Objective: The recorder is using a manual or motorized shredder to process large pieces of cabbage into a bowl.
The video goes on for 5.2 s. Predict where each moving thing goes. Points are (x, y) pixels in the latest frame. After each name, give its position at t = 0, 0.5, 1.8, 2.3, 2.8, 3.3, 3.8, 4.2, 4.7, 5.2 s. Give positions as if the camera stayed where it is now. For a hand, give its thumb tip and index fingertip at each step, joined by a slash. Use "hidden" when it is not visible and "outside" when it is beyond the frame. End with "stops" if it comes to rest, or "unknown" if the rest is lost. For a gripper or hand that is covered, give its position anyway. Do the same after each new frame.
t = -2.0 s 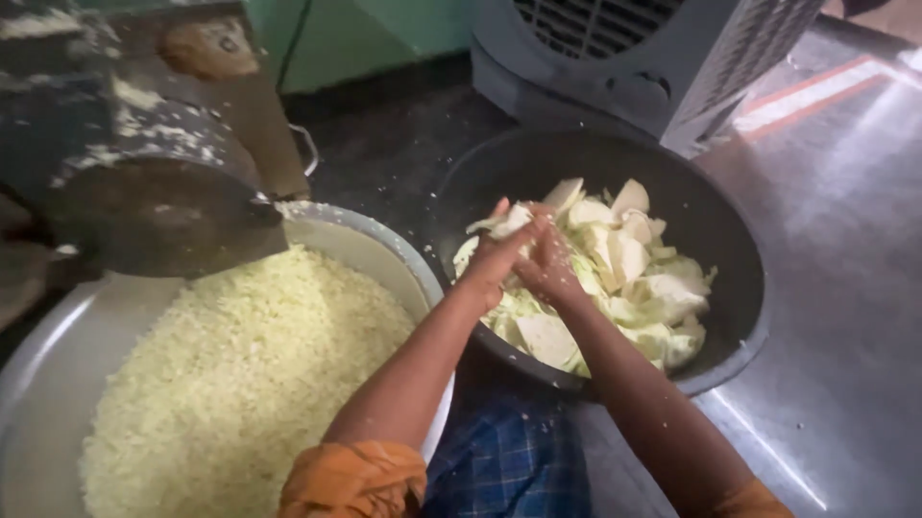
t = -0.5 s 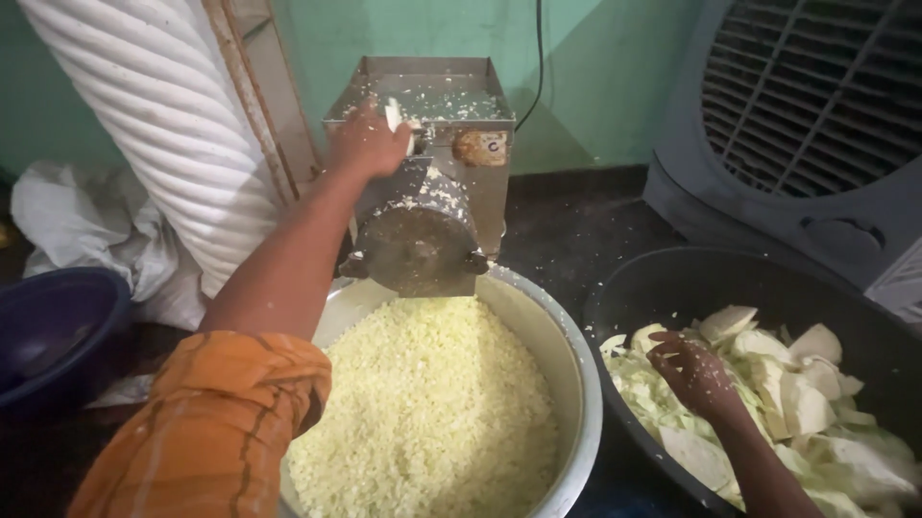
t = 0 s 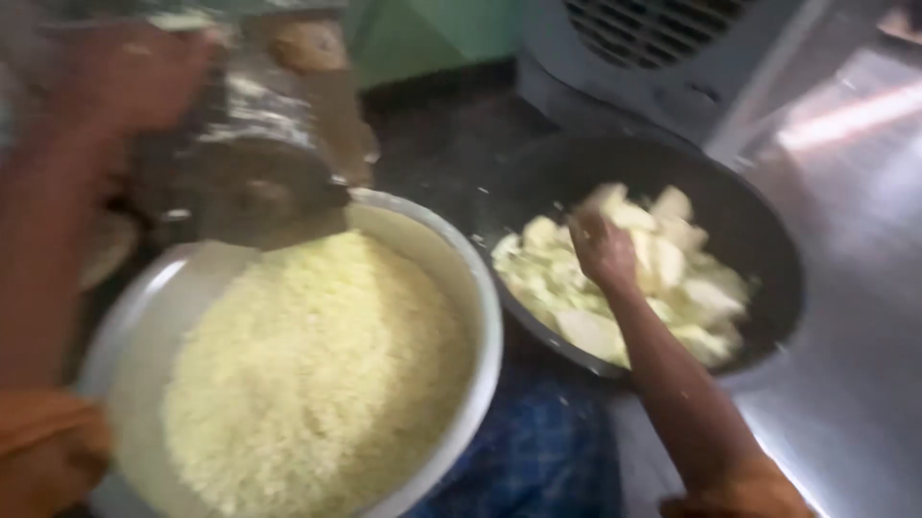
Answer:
handful of loose cabbage leaves: hidden (576, 249) (575, 221) (567, 232) (545, 238) outside outside (190, 41) hidden hidden
left hand: (216, 50)/(180, 70) (221, 61)/(203, 51) (496, 330)/(497, 265) (591, 260)/(579, 207) (555, 229)/(548, 208) outside outside (204, 40)/(174, 35) (214, 67)/(219, 71) (564, 217)/(565, 200)
right hand: (575, 225)/(586, 217) (549, 289)/(566, 239) (585, 209)/(580, 209) (581, 217)/(563, 214) (582, 207)/(573, 193) (556, 228)/(561, 218) (554, 240)/(558, 232) (548, 241)/(552, 238) (583, 214)/(588, 208) (598, 276)/(615, 234)

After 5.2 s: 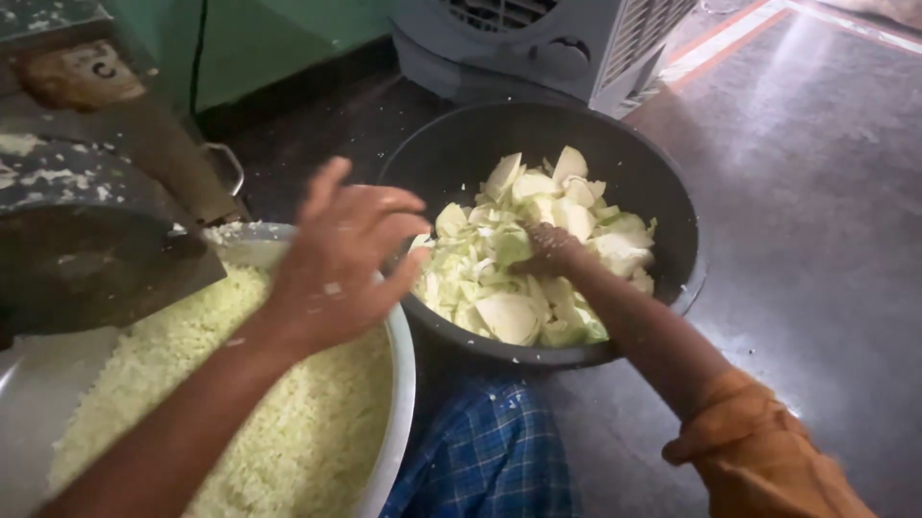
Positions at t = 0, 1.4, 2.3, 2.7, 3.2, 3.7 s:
thick cabbage wedge: (513, 246) (161, 475) outside outside outside outside
left hand: (416, 250)/(414, 229) outside/(112, 447) outside outside outside outside
right hand: (511, 269)/(520, 222) (231, 451)/(224, 420) outside outside outside outside

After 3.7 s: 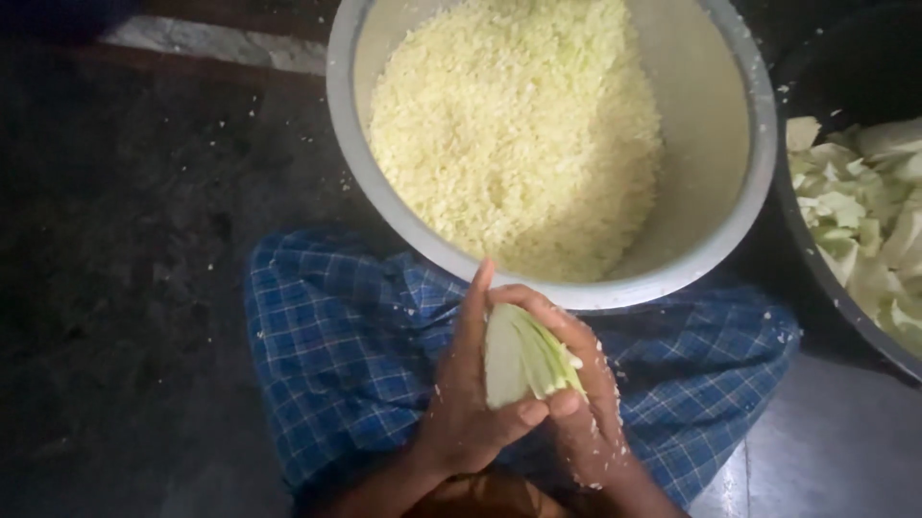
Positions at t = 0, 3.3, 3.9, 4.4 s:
thick cabbage wedge: (524, 358) (416, 155) outside outside
left hand: (554, 401)/(491, 267) (370, 74)/(444, 112) outside outside
right hand: (567, 392)/(538, 310) outside outside outside

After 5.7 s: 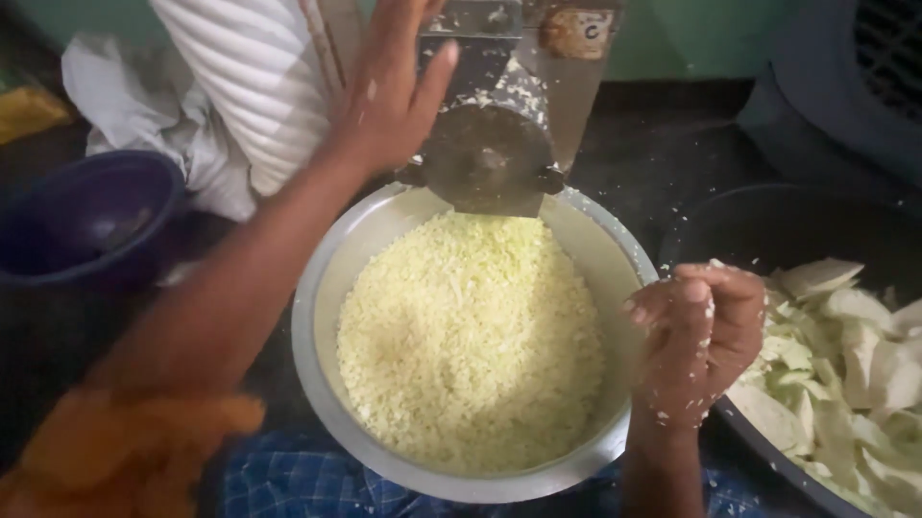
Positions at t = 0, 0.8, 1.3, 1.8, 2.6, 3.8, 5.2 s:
handful of shredded cabbage: hidden hidden (431, 299) (486, 104) (423, 15) hidden hidden
left hand: (447, 58)/outside (325, 333)/(323, 325) (320, 329)/(331, 324) (321, 331)/(341, 328) (327, 332)/(348, 329) (323, 324)/(345, 322) (300, 341)/(308, 348)
right hand: (699, 285)/(691, 281) (449, 277)/(457, 234) (413, 318)/(416, 288) (488, 102)/(508, 78) outside (465, 299)/(453, 301) (869, 371)/(902, 362)

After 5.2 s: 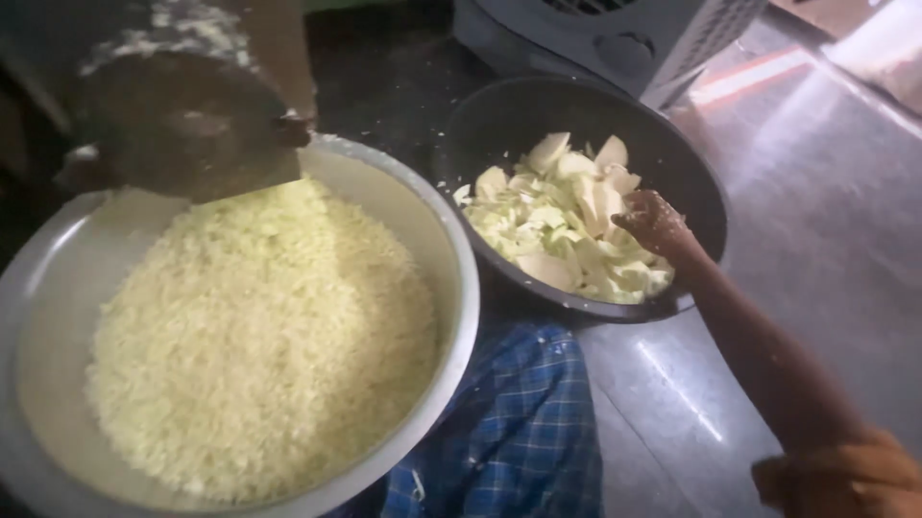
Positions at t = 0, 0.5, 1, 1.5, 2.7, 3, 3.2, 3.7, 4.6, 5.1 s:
bunch of pale cabbage slices: hidden (590, 200) (588, 170) (565, 184) (553, 203) (551, 207) (548, 211) outside outside hidden
handful of cabbage chunks: hidden hidden hidden hidden hidden hidden hidden (565, 215) (559, 207) (559, 184)
right hand: (619, 214)/(632, 200) (578, 218)/(611, 179) (585, 183)/(586, 167) (550, 202)/(550, 175) (584, 165)/(571, 168) (615, 157)/(602, 170) (628, 165)/(643, 179) (553, 200)/(573, 192) (552, 203)/(570, 191) (539, 197)/(564, 168)

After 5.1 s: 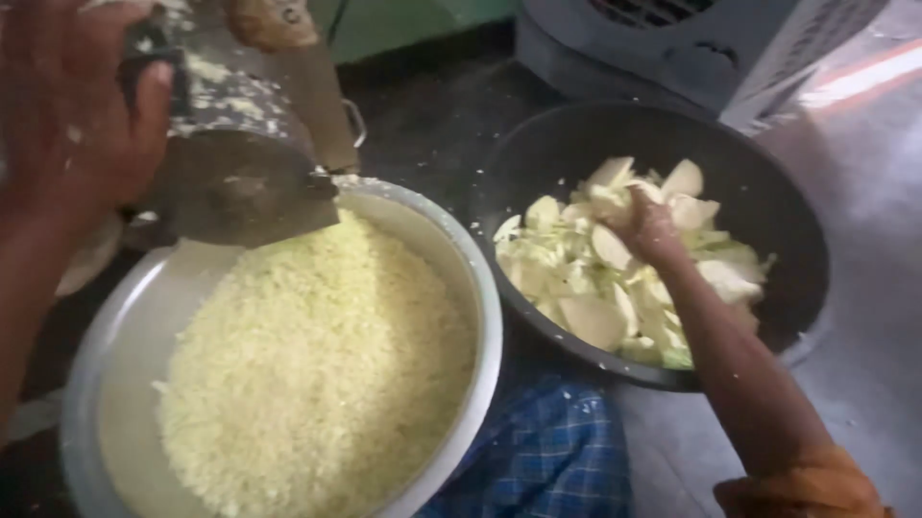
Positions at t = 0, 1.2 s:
handful of cabbage chunks: (622, 204) (740, 201)
left hand: (142, 103)/(133, 57) (644, 280)/(624, 213)
right hand: (598, 218)/(629, 187) (714, 218)/(704, 196)

